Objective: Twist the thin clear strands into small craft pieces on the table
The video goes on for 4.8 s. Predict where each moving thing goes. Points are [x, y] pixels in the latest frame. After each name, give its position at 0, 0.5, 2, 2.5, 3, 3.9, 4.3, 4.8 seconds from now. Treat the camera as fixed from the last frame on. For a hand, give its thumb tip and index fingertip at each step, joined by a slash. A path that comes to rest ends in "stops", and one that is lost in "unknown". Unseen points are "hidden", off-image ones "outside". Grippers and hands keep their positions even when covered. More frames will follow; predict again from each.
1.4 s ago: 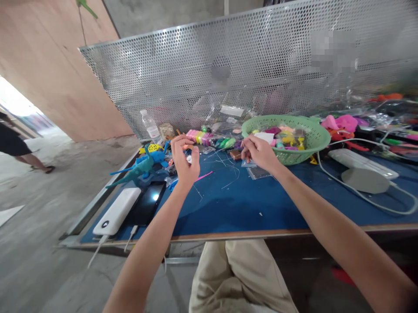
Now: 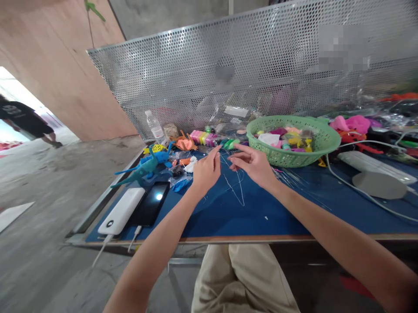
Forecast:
thin clear strand: [239, 196] [239, 181] [235, 181] [235, 181] [235, 181] [239, 183] [240, 184] [243, 184]
left hand: [219, 156]/[221, 146] [227, 158]/[227, 153] [226, 155]/[224, 163] [227, 157]/[226, 161] [228, 158]/[228, 158] [227, 156]/[226, 156] [224, 155]/[223, 156] [225, 155]/[222, 153]
right hand: [231, 159]/[231, 143] [233, 161]/[228, 142] [232, 162]/[224, 150] [231, 162]/[222, 156] [232, 161]/[226, 164] [226, 164]/[230, 160] [227, 167]/[230, 159] [230, 163]/[229, 159]

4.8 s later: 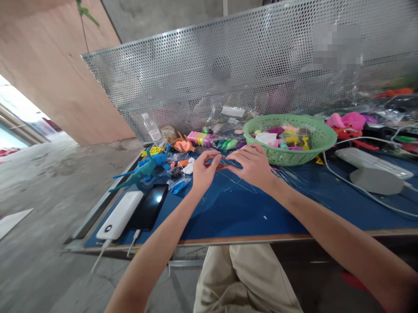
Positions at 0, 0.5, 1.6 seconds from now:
right hand: [227, 164]/[226, 160] [226, 165]/[227, 161] [227, 155]/[228, 165]

